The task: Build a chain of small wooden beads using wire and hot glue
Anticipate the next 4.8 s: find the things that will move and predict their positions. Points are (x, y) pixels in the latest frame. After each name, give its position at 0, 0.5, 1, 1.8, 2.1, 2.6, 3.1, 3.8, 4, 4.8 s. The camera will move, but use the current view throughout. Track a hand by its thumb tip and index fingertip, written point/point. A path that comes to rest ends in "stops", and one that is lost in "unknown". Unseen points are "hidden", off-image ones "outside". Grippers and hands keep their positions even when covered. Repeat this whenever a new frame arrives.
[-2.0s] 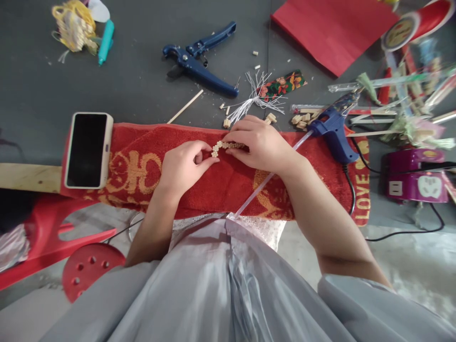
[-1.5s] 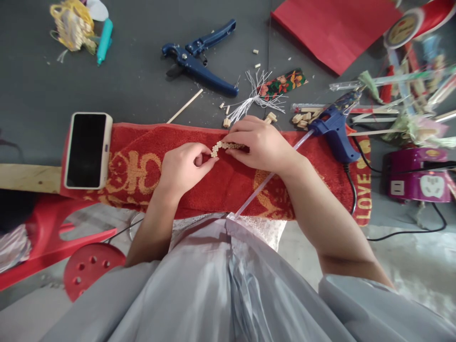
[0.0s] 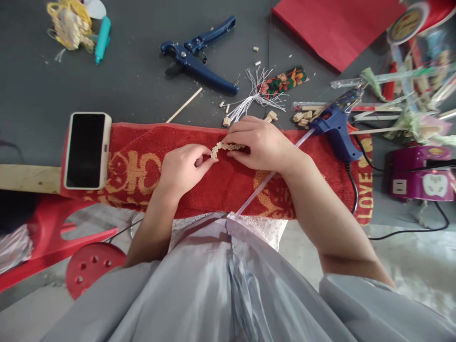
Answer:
right hand: (232, 151)/(221, 151) (244, 141)/(221, 149) (243, 140)/(222, 149) (234, 149)/(220, 149) (234, 147)/(219, 149) (246, 139)/(221, 140) (243, 150)/(231, 139) (251, 146)/(235, 145) stops

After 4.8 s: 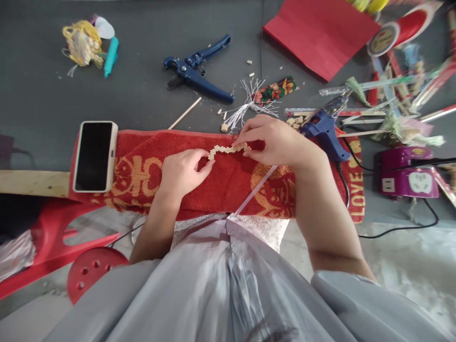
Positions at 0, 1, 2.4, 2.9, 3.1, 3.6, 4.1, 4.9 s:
chain of small wooden beads: (229, 149) (229, 150) (227, 149) (215, 152) (215, 150) (228, 149) stops
left hand: (207, 160)/(207, 158) (208, 160)/(207, 158) (208, 161)/(207, 157) (208, 161)/(207, 159) (207, 161)/(207, 158) (212, 162)/(208, 159) (211, 162)/(209, 160) (211, 163)/(208, 145)
right hand: (246, 150)/(231, 150) (247, 152)/(231, 146) (241, 152)/(217, 152) (236, 156)/(212, 157) (235, 159)/(215, 162) (234, 154)/(223, 155) (228, 152)/(220, 152) (230, 153)/(220, 153)

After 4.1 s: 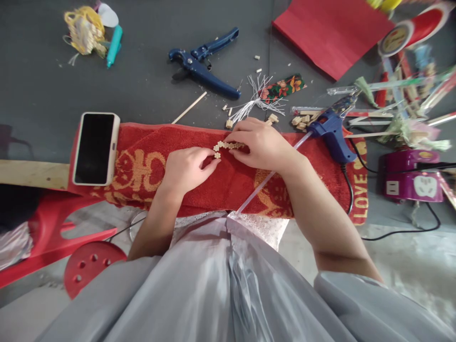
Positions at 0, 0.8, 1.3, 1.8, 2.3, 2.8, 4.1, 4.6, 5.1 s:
left hand: (214, 158)/(212, 156) (214, 160)/(212, 142) (216, 160)/(217, 144) (218, 162)/(218, 147) (218, 162)/(220, 146) (217, 161)/(219, 145) (206, 150)/(217, 142) (214, 154)/(225, 153) (217, 154)/(228, 144)
right hand: (232, 148)/(224, 149) (234, 150)/(223, 150) (233, 152)/(222, 152) (235, 150)/(225, 156) (248, 150)/(238, 145) (256, 152)/(251, 152) (225, 170)/(229, 171) (222, 164)/(223, 165) (224, 162)/(224, 168)

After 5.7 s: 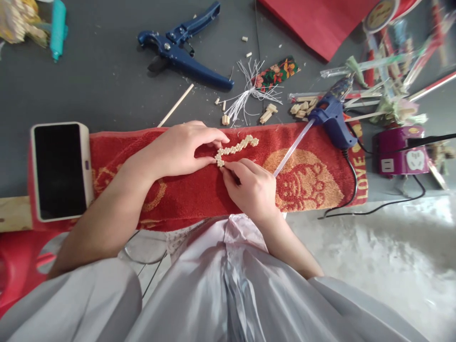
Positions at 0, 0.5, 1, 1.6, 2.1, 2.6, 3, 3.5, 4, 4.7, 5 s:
left hand: (216, 157)/(227, 144) (215, 155)/(227, 144) (216, 157)/(227, 146) (214, 158)/(228, 147) (213, 158)/(229, 149) (214, 158)/(228, 150) (213, 159)/(229, 149) (216, 157)/(227, 148) (216, 155)/(227, 150) (214, 158)/(226, 149) (214, 159)/(226, 155)
right hand: (226, 165)/(225, 171) (227, 164)/(226, 172) (223, 166)/(224, 171) (226, 164)/(223, 166) (223, 163)/(224, 166) (224, 163)/(223, 166) (224, 164)/(220, 162) (226, 164)/(221, 164) (225, 165)/(219, 166) (225, 165)/(221, 168) (224, 168)/(223, 169)

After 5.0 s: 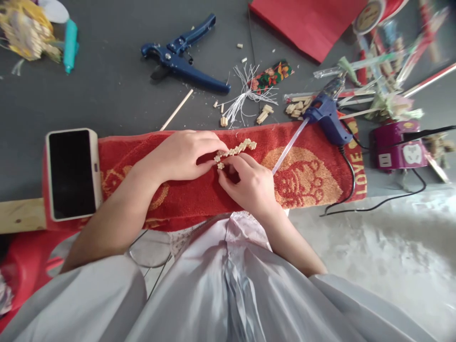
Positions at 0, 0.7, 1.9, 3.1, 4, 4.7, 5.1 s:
blue hot glue gun: (326, 113) (326, 113) (315, 104) (293, 165) (281, 166) (283, 172) (286, 169)
left hand: (214, 159)/(226, 154) (215, 159)/(221, 155) (211, 158)/(219, 151) (213, 164)/(225, 154) (216, 162)/(221, 158) (213, 161)/(217, 158) (212, 161)/(218, 155)
right hand: (224, 167)/(223, 168) (232, 165)/(231, 165) (315, 119)/(324, 109) (287, 191)/(277, 183) (272, 188)/(274, 185) (277, 195)/(275, 194) (275, 193)/(272, 188)

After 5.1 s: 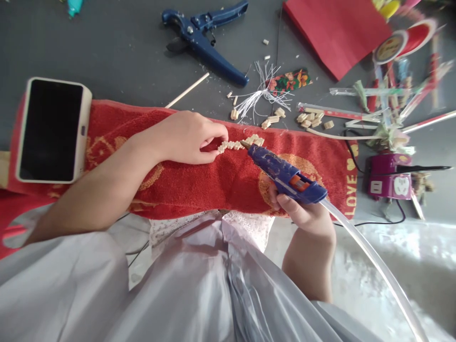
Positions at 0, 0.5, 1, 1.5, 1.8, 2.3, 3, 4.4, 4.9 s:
blue hot glue gun: (286, 175) (280, 179) (266, 181) (261, 181) (262, 179) stops
right hand: (272, 197)/(268, 192) (271, 199)/(269, 200) (260, 197)/(264, 200) (255, 196)/(258, 200) stops

